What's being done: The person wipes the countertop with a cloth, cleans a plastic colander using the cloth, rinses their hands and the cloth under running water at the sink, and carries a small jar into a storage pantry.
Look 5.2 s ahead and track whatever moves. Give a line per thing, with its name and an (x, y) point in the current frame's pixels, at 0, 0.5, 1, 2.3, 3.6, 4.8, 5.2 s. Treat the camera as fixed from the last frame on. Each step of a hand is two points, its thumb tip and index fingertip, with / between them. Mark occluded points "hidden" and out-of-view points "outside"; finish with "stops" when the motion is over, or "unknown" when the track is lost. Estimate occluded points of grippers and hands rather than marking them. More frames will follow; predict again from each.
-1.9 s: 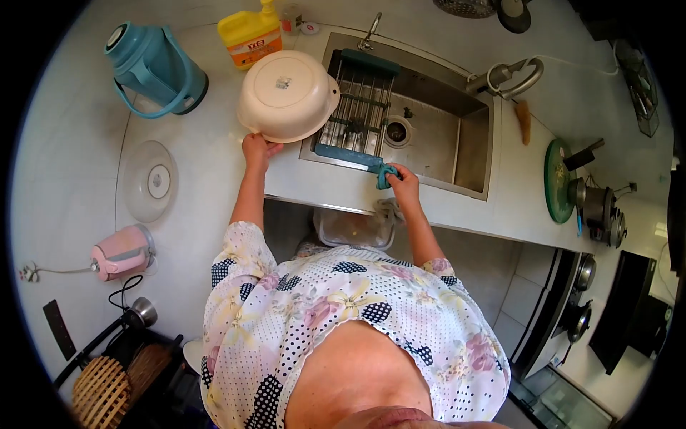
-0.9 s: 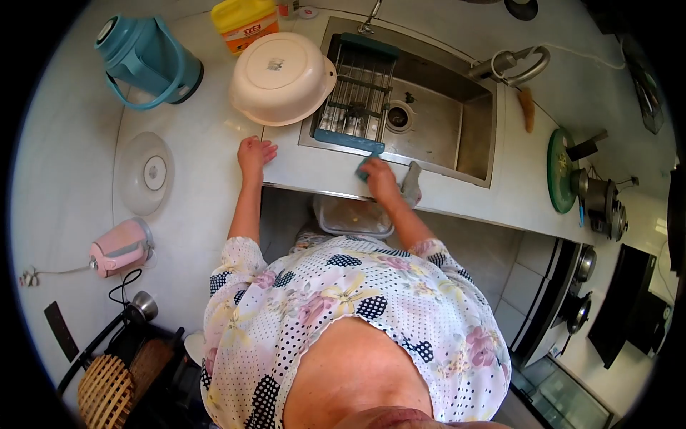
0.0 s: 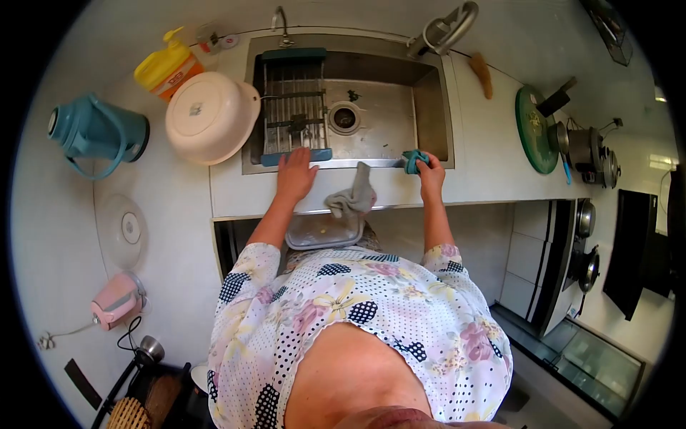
teal cloth: (414, 161) (426, 141) (386, 136) (446, 155) (447, 85) (396, 89) hidden
gray and pink rag: (354, 195) (373, 185) (334, 204) (308, 211) (382, 175) (411, 169) (411, 169)
left hand: (315, 168)/(310, 151) (359, 187)/(352, 168) (324, 207)/(319, 204) (300, 202)/(290, 201) (370, 187)/(358, 182) (385, 75)/(377, 74) (418, 72)/(401, 67)
right hand: (417, 160)/(420, 153) (432, 139)/(429, 133) (398, 131)/(390, 125) (458, 142)/(449, 142) (455, 66)/(449, 69) (406, 74)/(395, 76) (417, 72)/(399, 69)

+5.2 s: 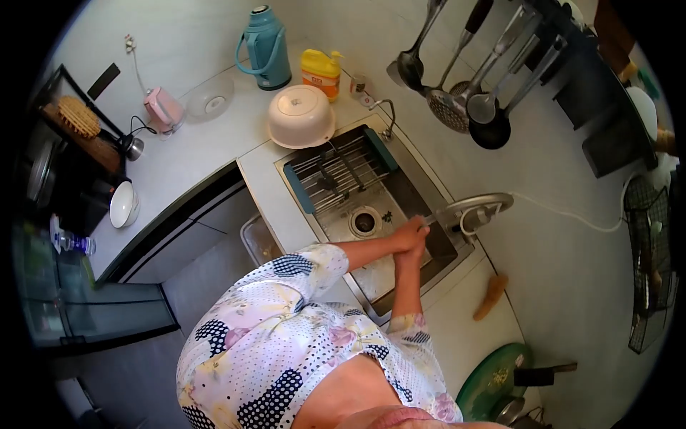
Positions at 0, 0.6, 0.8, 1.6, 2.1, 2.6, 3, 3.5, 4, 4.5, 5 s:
left hand: (424, 226)/(421, 216) (414, 232)/(420, 219) (415, 231)/(419, 219) (421, 230)/(425, 217) (415, 214)/(416, 201) (423, 228)/(432, 214) (422, 235)/(429, 218) (408, 217)/(401, 205) (378, 229)/(378, 236) (404, 227)/(403, 227) (407, 207)/(411, 217)
right hand: (424, 225)/(417, 214) (426, 226)/(420, 214) (416, 227)/(410, 214) (424, 223)/(416, 208) (418, 219)/(409, 205) (428, 227)/(423, 212) (429, 230)/(422, 217) (417, 224)/(419, 217) (429, 217)/(427, 219) (424, 222)/(415, 216) (428, 232)/(422, 229)

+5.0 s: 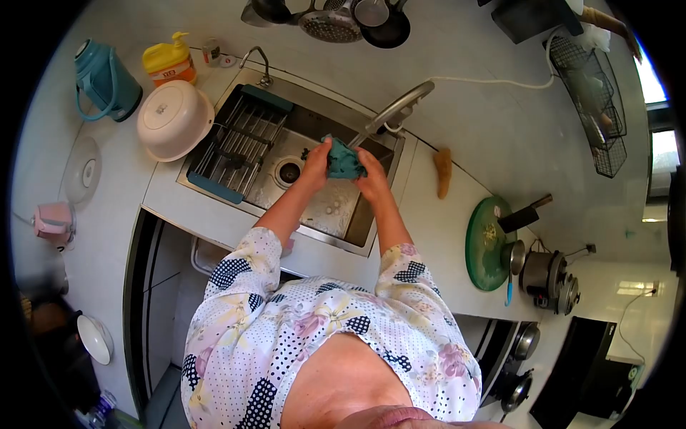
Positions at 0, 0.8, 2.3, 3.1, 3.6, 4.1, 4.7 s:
teal cloth: (343, 160) (332, 159) (357, 156) hidden hidden hidden hidden
left hand: (330, 139)/(339, 146) (334, 158)/(335, 157) (360, 163)/(355, 154) (361, 170)/(362, 154) (360, 158)/(359, 142) (346, 147)/(340, 133) (389, 168)/(383, 151)
right hand: (363, 151)/(354, 151) (340, 152)/(337, 143) (356, 154)/(340, 150) (355, 148)/(342, 142) (357, 139)/(341, 132) (347, 150)/(330, 144) (367, 142)/(353, 134)

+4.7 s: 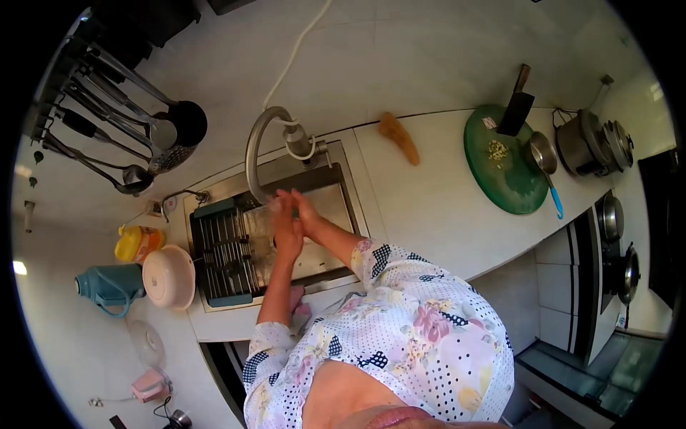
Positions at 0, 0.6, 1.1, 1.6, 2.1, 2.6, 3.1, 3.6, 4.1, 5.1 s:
teal cloth: hidden hidden (284, 236) (285, 227) (286, 219) (290, 253) (277, 288) (305, 273) (303, 288) (300, 284)
tan loofah scrubber: (399, 137) (399, 137) (399, 137) (399, 137) (399, 137) (399, 137) (390, 133) (305, 251) (296, 265) (296, 263)
left hand: (299, 220)/(297, 197) (285, 209)/(273, 195) (270, 208)/(253, 202) (284, 231)/(286, 225) (278, 233)/(279, 229) (289, 255)/(288, 252) (272, 285)/(270, 272) (305, 258)/(296, 250) (299, 263)/(300, 256) (296, 260)/(293, 256)
right hand: (291, 191)/(277, 193) (283, 207)/(265, 212) (278, 218)/(268, 217) (279, 191)/(277, 197) (284, 196)/(285, 203) (325, 208)/(325, 209) (390, 140)/(398, 132) (311, 244)/(304, 229) (294, 250)/(291, 243) (293, 238)/(294, 234)

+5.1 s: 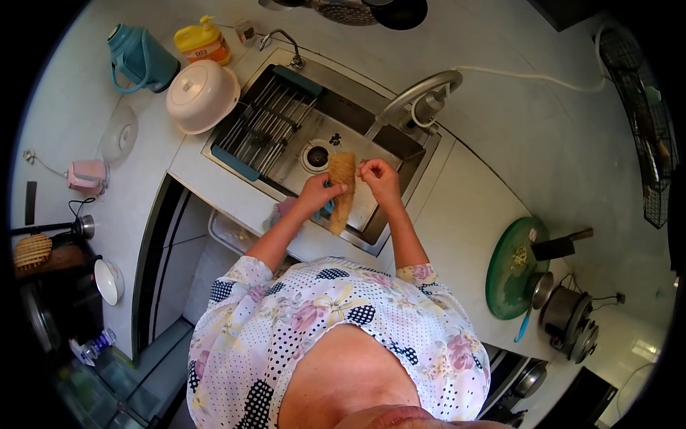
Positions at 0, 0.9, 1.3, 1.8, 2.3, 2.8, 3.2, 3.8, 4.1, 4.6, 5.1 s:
teal cloth: (325, 209) (317, 206) (318, 202) (334, 172) (313, 188) (321, 175) (364, 140) (358, 142) (354, 146) (347, 154) (340, 162)
tan loofah scrubber: (341, 190) (335, 184) (333, 180) (367, 149) (364, 137) (400, 176) (463, 184) (460, 192) stops
left hand: (344, 188)/(340, 182) (336, 179)/(330, 175) (335, 175)/(328, 174) (343, 166)/(337, 157) (319, 174)/(317, 170) (317, 168)/(319, 158) (358, 137)/(357, 122) (357, 144)/(360, 126) (369, 159)/(376, 144) (362, 141)/(363, 123) (347, 131)/(333, 111)
right hand: (361, 170)/(364, 168) (372, 139)/(372, 135) (363, 147)/(366, 144) (368, 131)/(362, 132) (375, 128)/(371, 121) (400, 173)/(407, 160) (438, 162)/(445, 155) (371, 140)/(352, 133) (373, 142)/(358, 129) (362, 141)/(345, 132) (351, 145)/(342, 138)

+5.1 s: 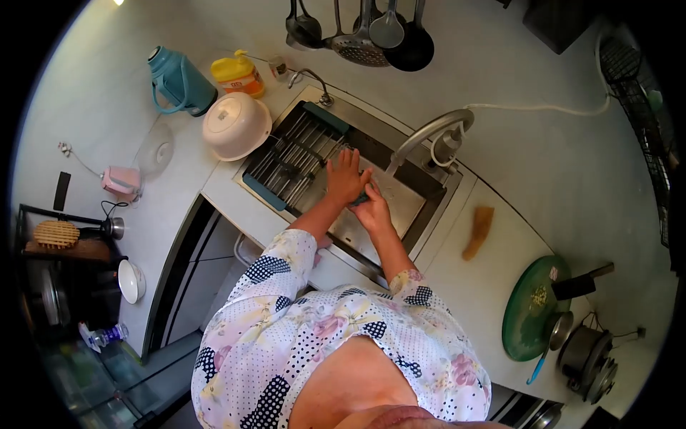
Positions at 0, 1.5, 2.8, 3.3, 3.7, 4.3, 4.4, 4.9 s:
teal cloth: (360, 198) (441, 185) (338, 95) (295, 106) (299, 78) (288, 81) (286, 82) (276, 86)
small white jar lid with red mark: (296, 77) (296, 77) (296, 77) (296, 77) (296, 77) (295, 77) (297, 79) (290, 56)
left hand: (368, 169)/(355, 150) (261, 206)/(265, 205) (235, 185)/(234, 171) (233, 186)/(234, 172) (204, 167)/(208, 160) (200, 157)/(203, 150) stops
right hand: (370, 183)/(363, 175) (456, 177)/(455, 180) (340, 108)/(346, 101) (313, 111)/(317, 108) (312, 88)/(316, 85) (285, 82)/(291, 73) (286, 85)/(294, 75) (284, 48)/(283, 52)

